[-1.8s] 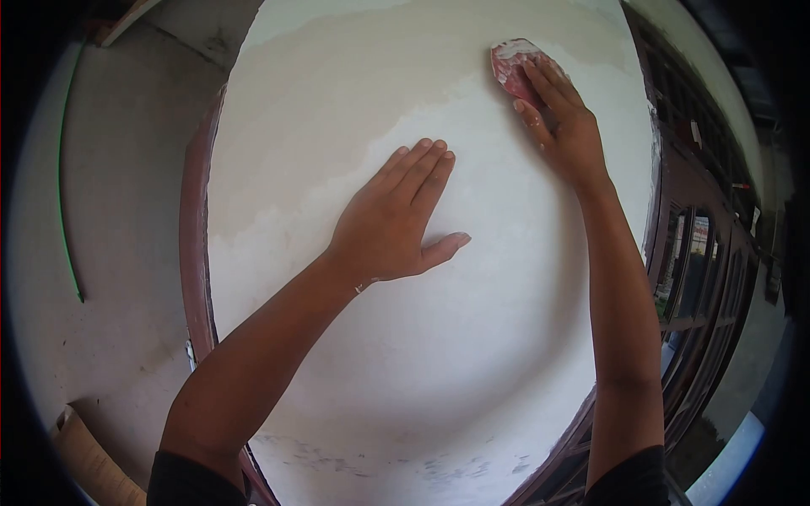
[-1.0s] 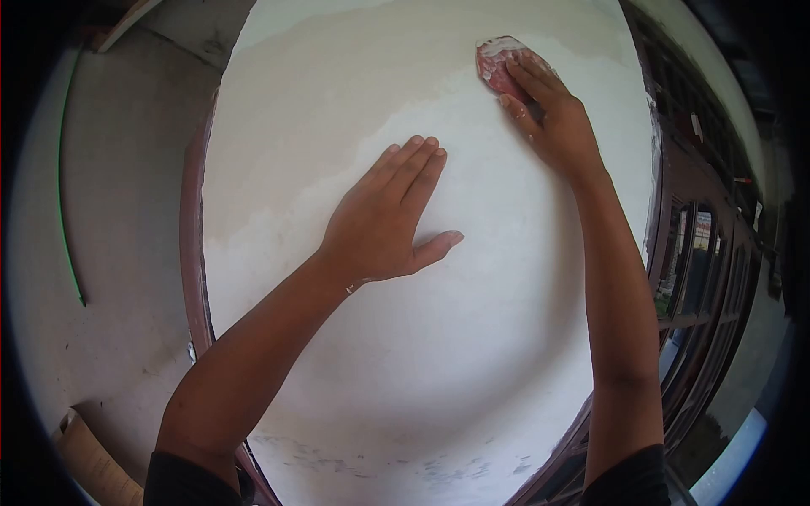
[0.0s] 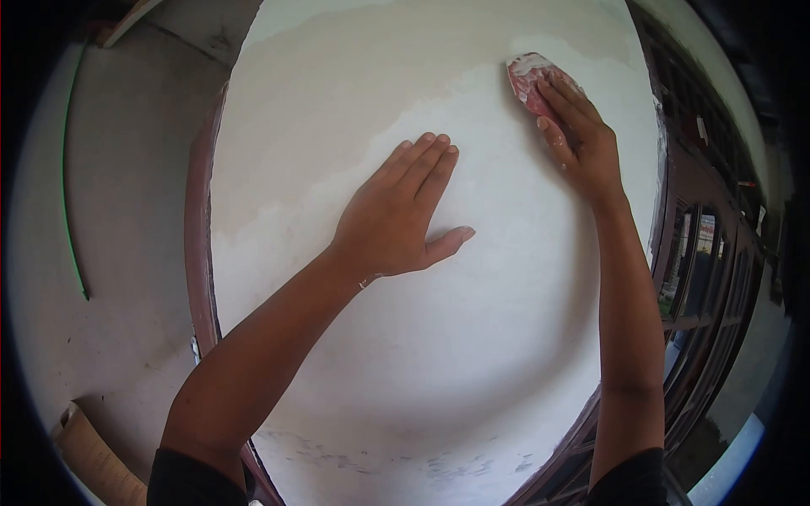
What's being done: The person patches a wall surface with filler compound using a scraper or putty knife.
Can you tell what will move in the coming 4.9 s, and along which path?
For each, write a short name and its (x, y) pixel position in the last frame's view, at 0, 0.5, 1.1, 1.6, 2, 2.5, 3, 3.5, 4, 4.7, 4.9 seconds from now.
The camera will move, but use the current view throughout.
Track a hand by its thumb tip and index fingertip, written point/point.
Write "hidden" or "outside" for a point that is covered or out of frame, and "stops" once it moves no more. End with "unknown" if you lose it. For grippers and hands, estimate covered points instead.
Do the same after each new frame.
red plastic putty scraper: (535, 83) (521, 58) (499, 69) (523, 83) (565, 196) (377, 478) outside outside outside outside outside
left hand: (458, 225)/(451, 151) (458, 226)/(452, 151) (459, 226)/(450, 152) (459, 227)/(449, 153) (444, 278)/(425, 197) outside/(308, 492) outside outside outside outside outside
right hand: (533, 117)/(536, 80) (521, 91)/(526, 54) (505, 106)/(507, 67) (523, 119)/(525, 82) (560, 256)/(577, 203) (391, 485)/(389, 474) outside outside outside outside outside

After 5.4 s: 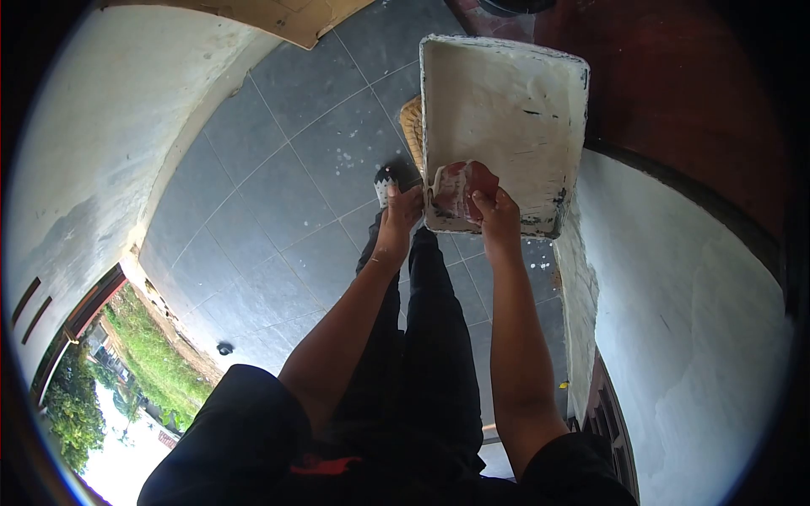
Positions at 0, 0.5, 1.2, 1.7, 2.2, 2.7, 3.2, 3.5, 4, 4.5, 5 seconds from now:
red plastic putty scraper: (464, 190) (458, 188) (459, 177) (459, 165) (494, 199) (709, 373) hidden hidden hidden hidden hidden
right hand: (473, 191)/(472, 189) (467, 190)/(470, 193) (467, 177)/(469, 178) (468, 165)/(465, 160) (510, 217)/(500, 189) (728, 398)/(731, 350) unknown

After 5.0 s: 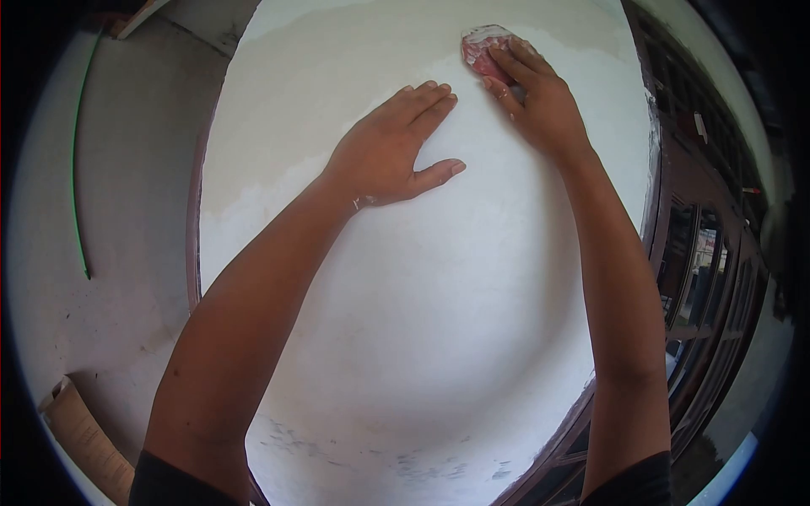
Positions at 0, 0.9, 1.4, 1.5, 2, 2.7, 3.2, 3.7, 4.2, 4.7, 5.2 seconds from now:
red plastic putty scraper: (491, 54) (522, 65) (522, 65) (522, 65) (534, 74) (512, 50) (502, 45) (514, 51) (514, 58) (497, 54) (489, 46)
right hand: (493, 79)/(502, 48) (522, 94)/(528, 61) unknown

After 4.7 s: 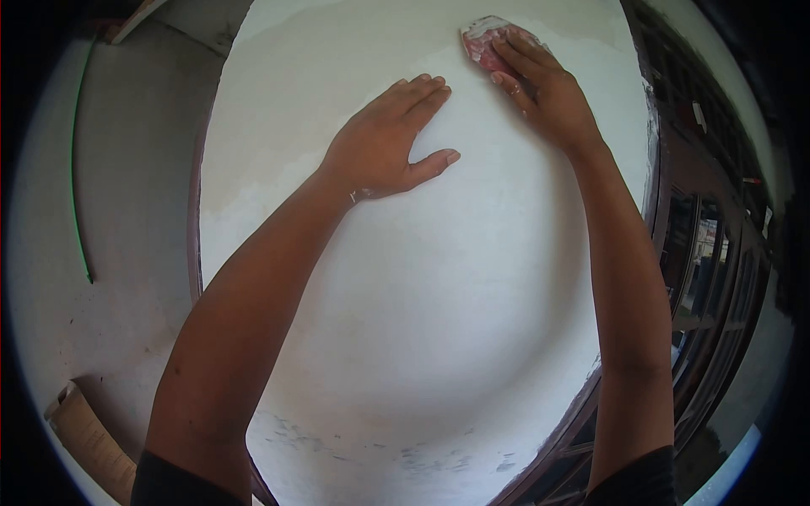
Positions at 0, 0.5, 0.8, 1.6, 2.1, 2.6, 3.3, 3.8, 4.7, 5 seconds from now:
red plastic putty scraper: (491, 46) (483, 38) (523, 50) (503, 59) (494, 58) (515, 69) (482, 27) (478, 34) (498, 31) (516, 48)
right hand: (501, 79)/(503, 44) (494, 67)/(495, 34) (523, 81)/(526, 48) (501, 85)/(504, 52) (499, 88)/(501, 55) (519, 99)/(522, 67) (487, 60)/(494, 30) (488, 69)/(493, 37) (503, 64)/(513, 38) (513, 77)/(521, 50)

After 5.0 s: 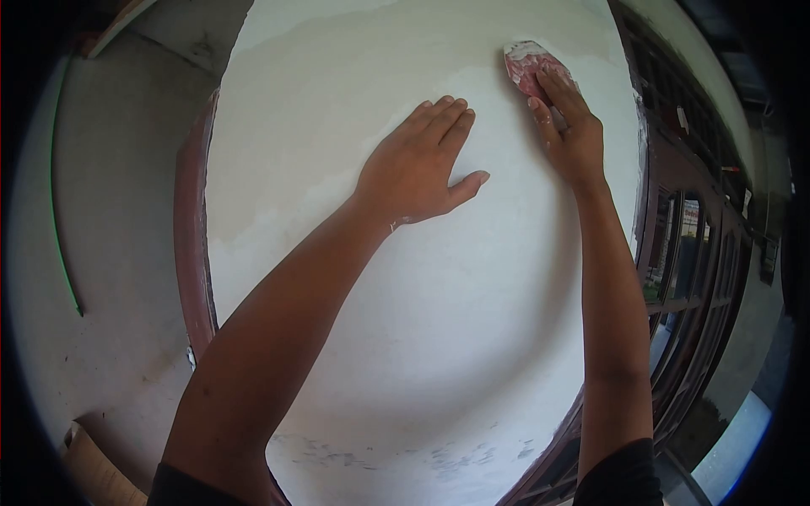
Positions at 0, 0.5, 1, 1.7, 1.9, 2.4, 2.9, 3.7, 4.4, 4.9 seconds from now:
red plastic putty scraper: (532, 71) (544, 78) (545, 75) (575, 145) (548, 320) outside outside outside outside outside
left hand: (477, 170)/(467, 112) (476, 169)/(466, 114) (477, 171)/(467, 113) (473, 180)/(465, 119) (439, 302)/(412, 232) outside outside outside outside outside
right hand: (529, 100)/(535, 72) (541, 106)/(548, 80) (538, 104)/(545, 77) (568, 187)/(579, 156) (569, 361)/(560, 328) outside/(386, 505) outside outside outside outside

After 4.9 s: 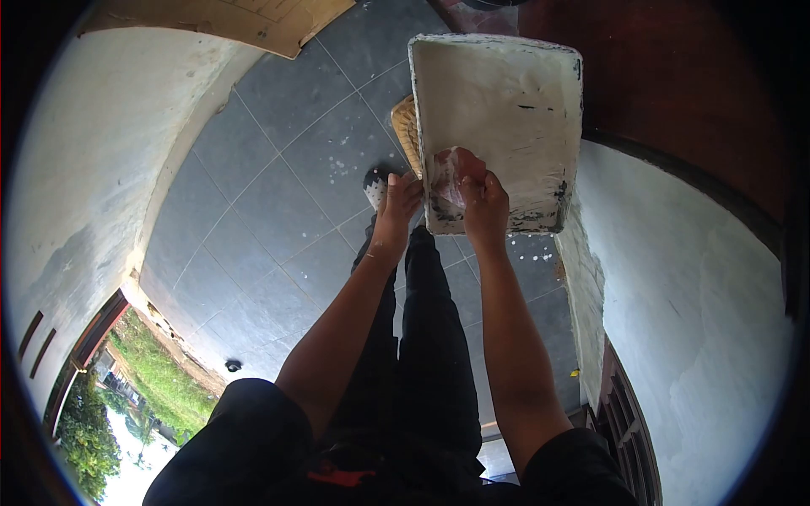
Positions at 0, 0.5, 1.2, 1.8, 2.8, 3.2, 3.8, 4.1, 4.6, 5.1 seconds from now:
red plastic putty scraper: (458, 175) (456, 182) (462, 193) (483, 190) (536, 133) (458, 176) (481, 121) (468, 169) (537, 82) (518, 81)
right hand: (467, 177)/(468, 174) (462, 185)/(468, 181) (469, 200)/(473, 195) (487, 198)/(491, 200) (540, 139)/(544, 139) (469, 179)/(474, 176) (490, 121)/(495, 121) (477, 179)/(481, 170) (543, 104)/(542, 86) (530, 101)/(526, 84)

